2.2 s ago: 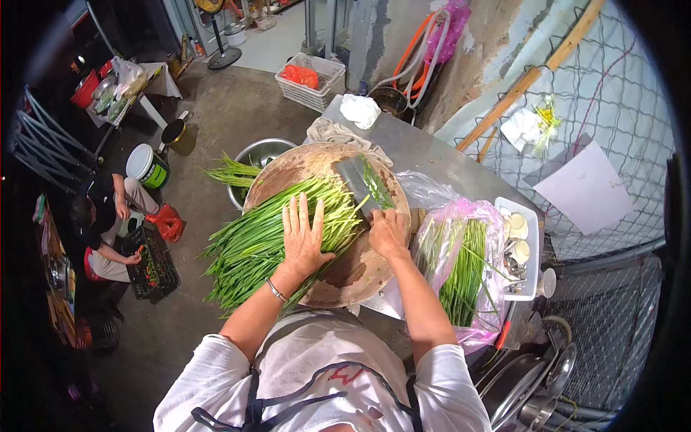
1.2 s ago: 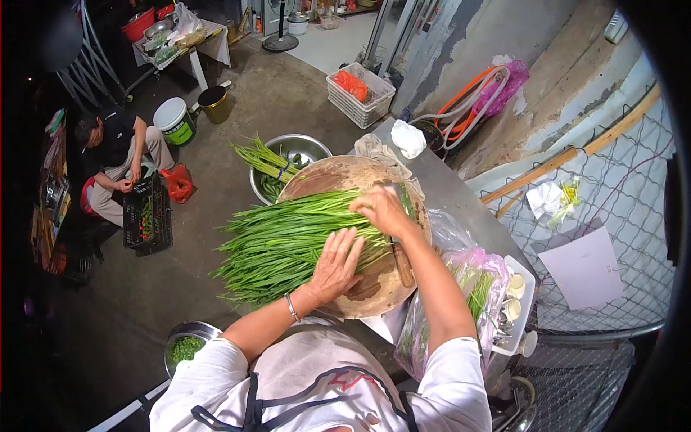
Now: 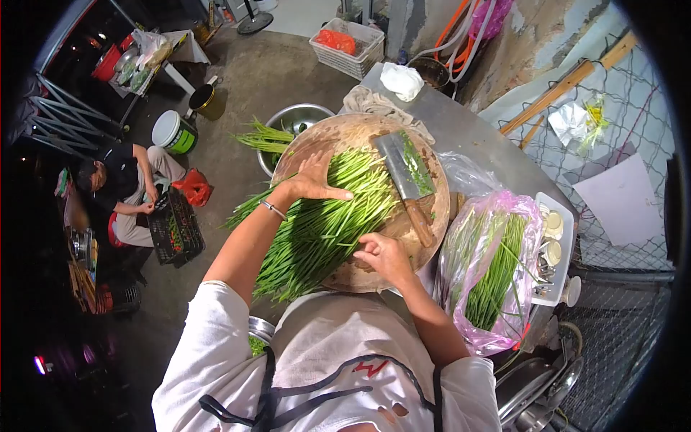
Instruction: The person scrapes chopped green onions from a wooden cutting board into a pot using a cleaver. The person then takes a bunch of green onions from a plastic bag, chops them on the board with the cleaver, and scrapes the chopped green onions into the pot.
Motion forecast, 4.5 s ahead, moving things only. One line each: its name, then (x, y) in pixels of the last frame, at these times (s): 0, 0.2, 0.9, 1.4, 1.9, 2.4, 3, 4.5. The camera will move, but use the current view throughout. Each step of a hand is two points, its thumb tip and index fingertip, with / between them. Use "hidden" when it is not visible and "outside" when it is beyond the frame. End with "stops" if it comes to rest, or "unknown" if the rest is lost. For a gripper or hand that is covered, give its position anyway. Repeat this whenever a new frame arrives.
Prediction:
cleaver with wooden handle: (406, 170) (406, 170) (406, 170) (406, 170) (406, 170) (408, 166) (418, 158) (394, 158)
right hand: (357, 255)/(363, 248) (368, 234)/(372, 235) (403, 207)/(402, 207) (392, 209)/(403, 194) (356, 214)/(349, 214) (410, 219)/(418, 199) (438, 196)/(445, 191) (419, 189)/(425, 181)

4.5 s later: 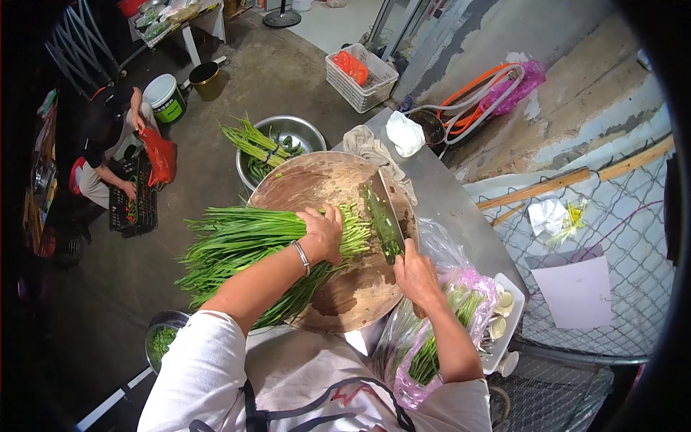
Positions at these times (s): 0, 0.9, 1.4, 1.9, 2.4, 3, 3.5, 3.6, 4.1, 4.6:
cleaver with wooden handle: (383, 220) (367, 225) (382, 232) (363, 221) (370, 238) (375, 236) (357, 223) (358, 225) (366, 238) (352, 221)
left hand: (335, 264)/(333, 207) (334, 261)/(332, 208) (336, 263)/(333, 209) (336, 263)/(332, 211) (336, 259)/(332, 212) (336, 262)/(331, 212) (336, 261)/(330, 214) (338, 262)/(332, 214) (336, 258)/(330, 217) (328, 269)/(314, 203)
right hand: (399, 257)/(407, 251) (378, 263)/(387, 256) (399, 270)/(406, 259) (371, 257)/(379, 248) (385, 273)/(391, 265) (392, 273)/(399, 263) (363, 263)/(374, 253) (367, 261)/(377, 250) (381, 272)/(388, 266) (362, 260)/(371, 252)

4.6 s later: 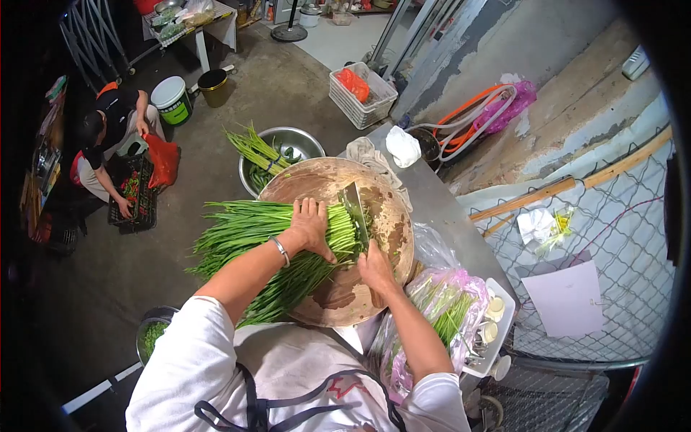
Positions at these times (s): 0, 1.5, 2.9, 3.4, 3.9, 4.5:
bunch of green onions: (281, 244) (268, 243) stops
cleaver with wooden handle: (355, 217) (356, 224) (363, 228) (343, 214) (354, 232) (350, 216)
left hand: (331, 261)/(321, 200) (331, 255)/(323, 214) (325, 258)/(314, 211) (326, 259)/(315, 214) stops
right hand: (362, 254)/(370, 248) (372, 254)/(374, 240) (381, 265)/(383, 252) (349, 249)/(357, 240) (374, 267)/(377, 256) (368, 251)/(373, 239)

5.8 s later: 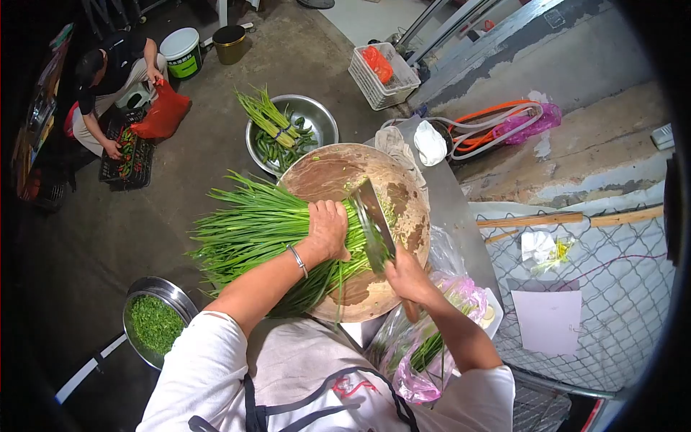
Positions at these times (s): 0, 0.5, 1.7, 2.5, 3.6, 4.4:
cleaver with wooden handle: (374, 225) (383, 222) (368, 230) (379, 245) (400, 228) (375, 208)
right hand: (387, 262)/(391, 252) (399, 265)/(406, 255) (382, 264)/(388, 253) (394, 288)/(401, 275) (414, 273)/(421, 262) (385, 247)/(392, 239)

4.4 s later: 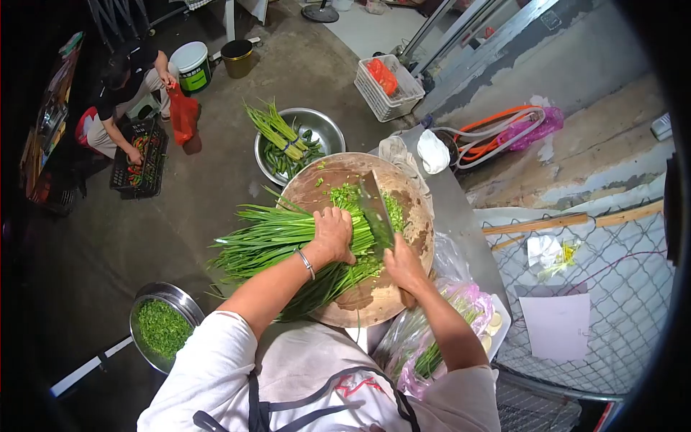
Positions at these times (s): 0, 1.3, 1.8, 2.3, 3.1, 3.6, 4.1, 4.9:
cleaver with wooden handle: (377, 213) (361, 214) (377, 241) (359, 213) (350, 210) (365, 245) (348, 212) (381, 239)
left hand: (349, 259)/(340, 218) (352, 258)/(340, 221) (341, 267)/(328, 215) (339, 261)/(330, 213) (344, 258)/(329, 222) (333, 266)/(321, 225) (335, 265)/(326, 229) (343, 264)/(335, 219)
right hand: (387, 250)/(394, 243) (375, 256)/(383, 248) (396, 281)/(403, 268) (364, 254)/(373, 247) (359, 253)/(367, 244) (386, 282)/(394, 273) (360, 251)/(368, 245) (399, 273)/(402, 262)

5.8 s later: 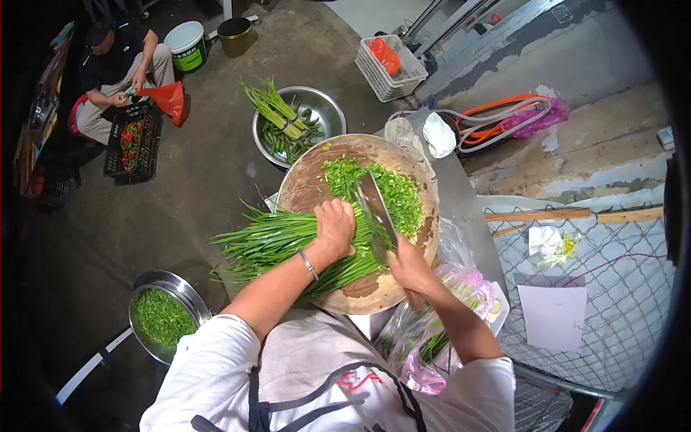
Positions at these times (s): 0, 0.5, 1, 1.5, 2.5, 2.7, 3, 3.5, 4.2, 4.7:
bunch of green onions: (296, 246) (298, 247) (294, 248) (296, 248) (311, 264) (313, 255) (313, 251) (284, 254) (276, 251) (275, 249)
cleaver with wooden handle: (377, 216) (388, 223) (365, 202) (376, 230) (375, 202) (375, 201) (377, 201) (388, 240) (368, 249) (363, 237)
left hand: (349, 250)/(340, 209) (349, 251)/(340, 212) (349, 250)/(340, 212) (343, 255)/(333, 212) (361, 289)/(367, 234) (352, 272)/(361, 216) (350, 269)/(357, 216) (318, 264)/(321, 213) stops
right hand: (390, 252)/(395, 244) (404, 266)/(413, 256) (370, 245)/(378, 238) (392, 270)/(399, 259) (391, 238)/(396, 228) (392, 237)/(396, 227) (394, 238)/(398, 228) (402, 281)/(409, 272) (376, 291)/(384, 283) (367, 277)/(376, 270)

